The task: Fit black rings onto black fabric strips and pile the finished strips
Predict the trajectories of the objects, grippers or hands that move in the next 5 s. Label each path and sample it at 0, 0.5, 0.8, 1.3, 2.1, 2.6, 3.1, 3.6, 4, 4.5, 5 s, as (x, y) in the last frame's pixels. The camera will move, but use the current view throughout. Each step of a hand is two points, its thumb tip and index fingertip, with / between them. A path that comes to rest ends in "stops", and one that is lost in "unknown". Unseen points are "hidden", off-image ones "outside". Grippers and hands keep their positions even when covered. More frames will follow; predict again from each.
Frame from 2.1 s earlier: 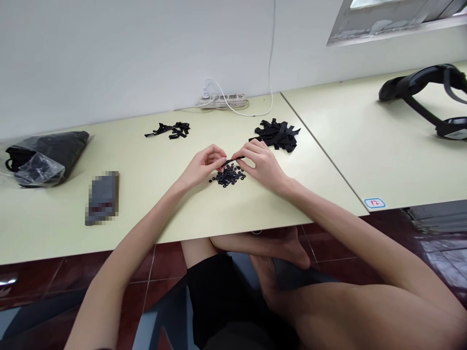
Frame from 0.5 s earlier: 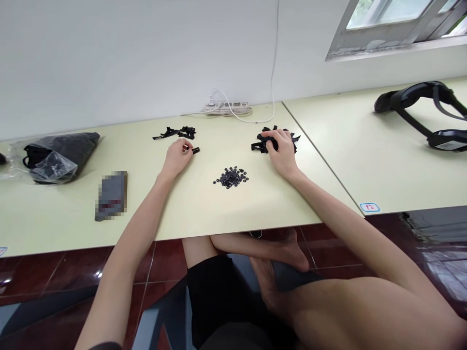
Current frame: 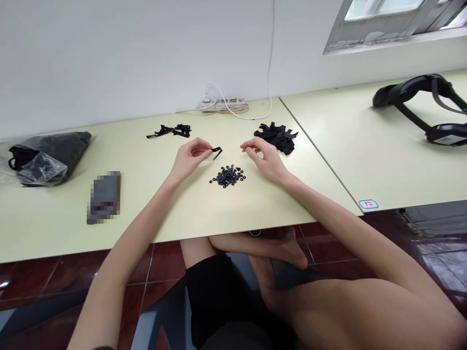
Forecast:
black fabric strip: (217, 152) (232, 159) (230, 155) (248, 140) hidden hidden hidden hidden hidden hidden hidden
black fabric strip: hidden hidden hidden hidden hidden (186, 139) (230, 148) (241, 158) (233, 162) stops
left hand: (214, 152)/(211, 151) (231, 159)/(226, 157) (226, 153)/(220, 153) (216, 146)/(218, 152) (191, 144)/(189, 136) (188, 143)/(188, 140) (233, 149)/(230, 151) (240, 167)/(235, 166) (240, 163)/(235, 161) stops
right hand: (247, 148)/(241, 151) (237, 158)/(235, 158) (237, 155)/(238, 158) (261, 127)/(259, 142) (270, 128)/(262, 129) (254, 142)/(248, 144) (242, 147)/(239, 156) (235, 163)/(235, 167) (236, 159)/(238, 161) (241, 156)/(241, 158) (237, 162)/(243, 166)

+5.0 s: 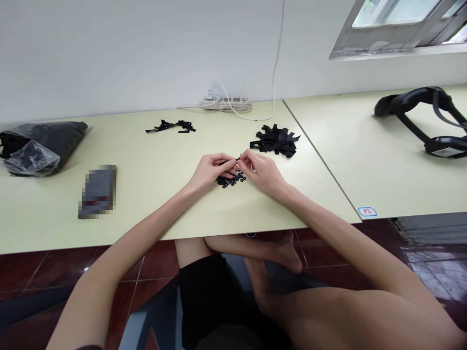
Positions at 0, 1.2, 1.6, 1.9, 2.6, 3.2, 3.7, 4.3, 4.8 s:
black fabric strip: (236, 160) (226, 153) (234, 159) (231, 161) (224, 159) (262, 139) hidden hidden hidden
black fabric strip: hidden hidden hidden hidden hidden hidden hidden (197, 141) (243, 152)
left hand: (242, 160)/(238, 164) (232, 153)/(229, 157) (237, 155)/(233, 164) (236, 159)/(231, 167) (231, 158)/(229, 158) (222, 149)/(224, 150) (191, 142)/(192, 133) (198, 141)/(196, 142) (245, 154)/(240, 157)
right hand: (238, 162)/(244, 166) (238, 168)/(235, 171) (240, 162)/(238, 158) (240, 163)/(237, 165) (239, 167)/(234, 170) (260, 144)/(259, 143) (269, 140)/(267, 132) (253, 148)/(248, 150) (238, 155)/(242, 160)

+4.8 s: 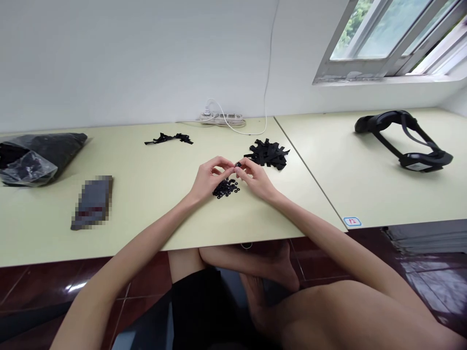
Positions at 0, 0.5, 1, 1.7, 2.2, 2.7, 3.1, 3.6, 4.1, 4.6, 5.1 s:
black fabric strip: (237, 165) (237, 167) (235, 170) (233, 171) (235, 172) (236, 168) (235, 172) (236, 175) stops
left hand: (239, 167)/(234, 169) (236, 175)/(238, 162) (235, 174)/(239, 169) (235, 173)/(236, 172) (236, 172)/(233, 175) (236, 170)/(231, 177) (237, 173)/(232, 181) (238, 176)/(231, 184) stops
right hand: (233, 168)/(237, 172) (236, 165)/(240, 172) (233, 169)/(241, 178) (236, 171)/(246, 183) (238, 170)/(241, 175) (239, 171)/(239, 172) (236, 173)/(241, 180) (238, 179)/(244, 182) stops

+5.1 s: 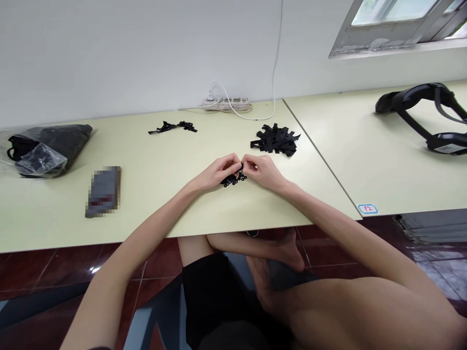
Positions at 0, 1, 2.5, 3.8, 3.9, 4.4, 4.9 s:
black fabric strip: (242, 163) (242, 162) (243, 159) (233, 163) (233, 163) (233, 162) (230, 160)
left hand: (245, 164)/(238, 172) (245, 161)/(239, 169) (240, 155)/(232, 166) (231, 160)/(228, 166) (231, 159)/(228, 166) (232, 158)/(229, 164) (233, 153)/(231, 152)
right hand: (244, 167)/(250, 171) (244, 162)/(250, 169) (238, 162)/(237, 159) (240, 164)/(233, 167) (241, 164)/(234, 166) (241, 164)/(237, 166) (238, 166)/(234, 169)

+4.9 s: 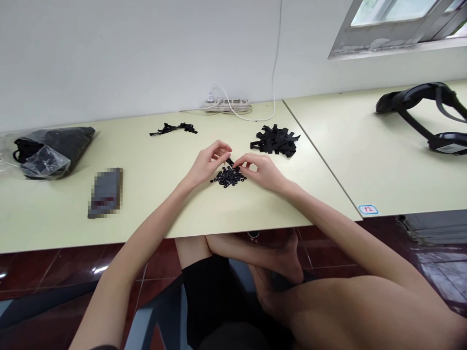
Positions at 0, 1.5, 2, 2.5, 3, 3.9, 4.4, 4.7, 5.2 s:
black fabric strip: hidden (184, 129) (180, 131) (224, 148) (234, 157) (239, 159) (239, 158) (236, 162) (238, 164)
left hand: (232, 154)/(230, 154) (190, 134)/(191, 133) (186, 133)/(183, 131) (226, 150)/(218, 147) (234, 157)/(227, 156) (239, 163)/(235, 164) (240, 163)/(235, 165) (242, 166)/(237, 169) (243, 168)/(238, 171)
right hand: (238, 167)/(233, 170) (258, 145)/(254, 147) (257, 147)/(253, 150) (245, 155)/(242, 152) (241, 159)/(239, 159) (246, 155)/(242, 156) (237, 164)/(243, 168) (240, 165)/(240, 169) (240, 166)/(241, 173)

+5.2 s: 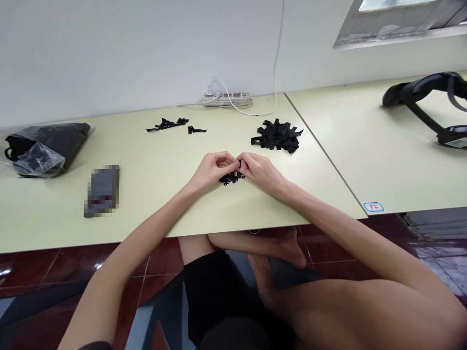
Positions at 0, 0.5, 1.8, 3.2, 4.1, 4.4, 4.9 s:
black fabric strip: (239, 160) (237, 158) (234, 157) (287, 124) hidden hidden hidden
black fabric strip: (200, 130) (200, 130) (200, 130) (200, 130) (202, 133) (230, 142) (233, 148)
left hand: (244, 164)/(239, 168) (241, 161)/(236, 163) (233, 155)/(224, 165) (224, 153)/(227, 152) (199, 134)/(201, 138) (227, 147)/(229, 150) (236, 153)/(231, 153)
right hand: (241, 163)/(242, 170) (244, 158)/(243, 163) (239, 159)/(232, 160) (278, 128)/(282, 114) (249, 152)/(241, 158) (244, 155)/(235, 154) (239, 155)/(237, 158)

